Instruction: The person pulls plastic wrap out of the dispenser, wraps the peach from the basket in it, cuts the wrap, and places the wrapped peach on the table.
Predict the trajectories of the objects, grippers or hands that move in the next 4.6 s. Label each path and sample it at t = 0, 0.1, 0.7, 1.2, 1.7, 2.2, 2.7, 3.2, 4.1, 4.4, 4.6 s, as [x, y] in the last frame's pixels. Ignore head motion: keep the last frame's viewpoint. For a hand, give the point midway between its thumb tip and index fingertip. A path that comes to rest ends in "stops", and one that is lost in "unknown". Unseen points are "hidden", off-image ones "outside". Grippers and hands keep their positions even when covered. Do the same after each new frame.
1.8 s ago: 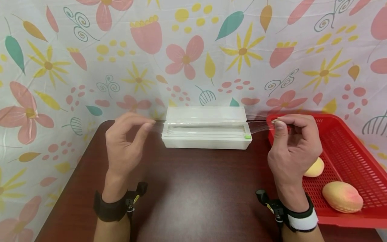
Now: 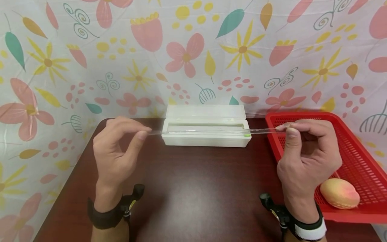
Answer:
clear plastic wrap sheet: [210, 132] [209, 133] [208, 144] [206, 159] [208, 170] [210, 180] [209, 185] stops
left hand: [153, 130] [151, 132] [151, 151] [153, 169] [160, 196] [166, 208] [169, 216] [172, 221] [177, 225] stops
right hand: [298, 124] [298, 125] [296, 143] [287, 161] [276, 180] [268, 199] [262, 214] [260, 220] stops

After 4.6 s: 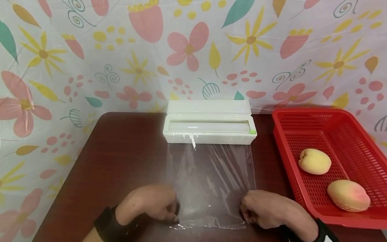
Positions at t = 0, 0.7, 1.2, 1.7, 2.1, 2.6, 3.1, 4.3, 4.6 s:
red plastic basket: [334, 160] [334, 160] [334, 160] [334, 160] [334, 160] [334, 160] [334, 160] [334, 160] [333, 135]
left hand: [175, 222] [175, 225] [179, 211] [184, 194] [184, 188] [187, 188] stops
right hand: [260, 220] [259, 229] [245, 208] [254, 195] [283, 177] [305, 167] [328, 150] [322, 151] [316, 156]

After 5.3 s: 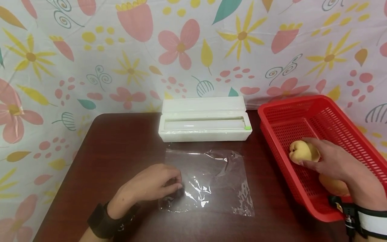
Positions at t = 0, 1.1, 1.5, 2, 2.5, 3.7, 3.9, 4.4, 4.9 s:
yellow peach with pink blush: [304, 153] [301, 153] [300, 153] [298, 153] [297, 153] [299, 150] [300, 148] [300, 143] [303, 136]
red plastic basket: [315, 132] [315, 135] [314, 136] [337, 163] stops
right hand: [307, 152] [307, 152] [305, 152] [303, 153] [302, 153] [305, 149] [306, 147] [304, 142] [307, 135]

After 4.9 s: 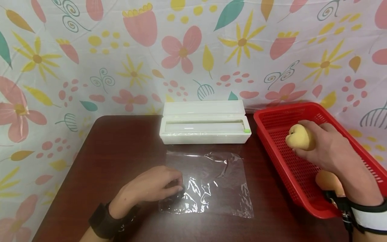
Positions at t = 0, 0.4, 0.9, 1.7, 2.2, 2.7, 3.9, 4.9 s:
yellow peach with pink blush: [300, 137] [294, 135] [284, 140] [260, 149] [245, 154] [228, 162] [208, 171] [205, 166]
left hand: [187, 190] [187, 190] [189, 188] [194, 171] [198, 170] [207, 172] [215, 172] [207, 165]
right hand: [304, 138] [298, 136] [286, 142] [261, 154] [247, 160] [230, 169] [211, 177] [221, 164]

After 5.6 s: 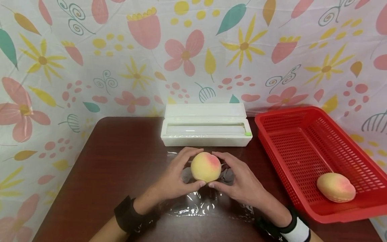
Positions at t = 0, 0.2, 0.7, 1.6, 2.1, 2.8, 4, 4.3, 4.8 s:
left hand: [211, 167] [210, 166] [208, 164] [206, 169] [205, 170] [205, 171] [204, 170] [202, 168] [195, 166]

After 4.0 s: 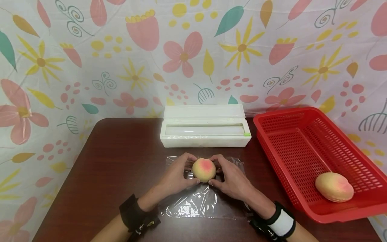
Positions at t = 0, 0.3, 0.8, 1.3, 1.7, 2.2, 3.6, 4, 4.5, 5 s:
left hand: [203, 171] [201, 168] [194, 167] [186, 188] [184, 197] [178, 215] [176, 214] [176, 208] [177, 196] [179, 183]
right hand: [215, 172] [216, 171] [220, 171] [231, 188] [234, 197] [243, 210] [249, 206] [249, 203] [249, 196] [252, 184]

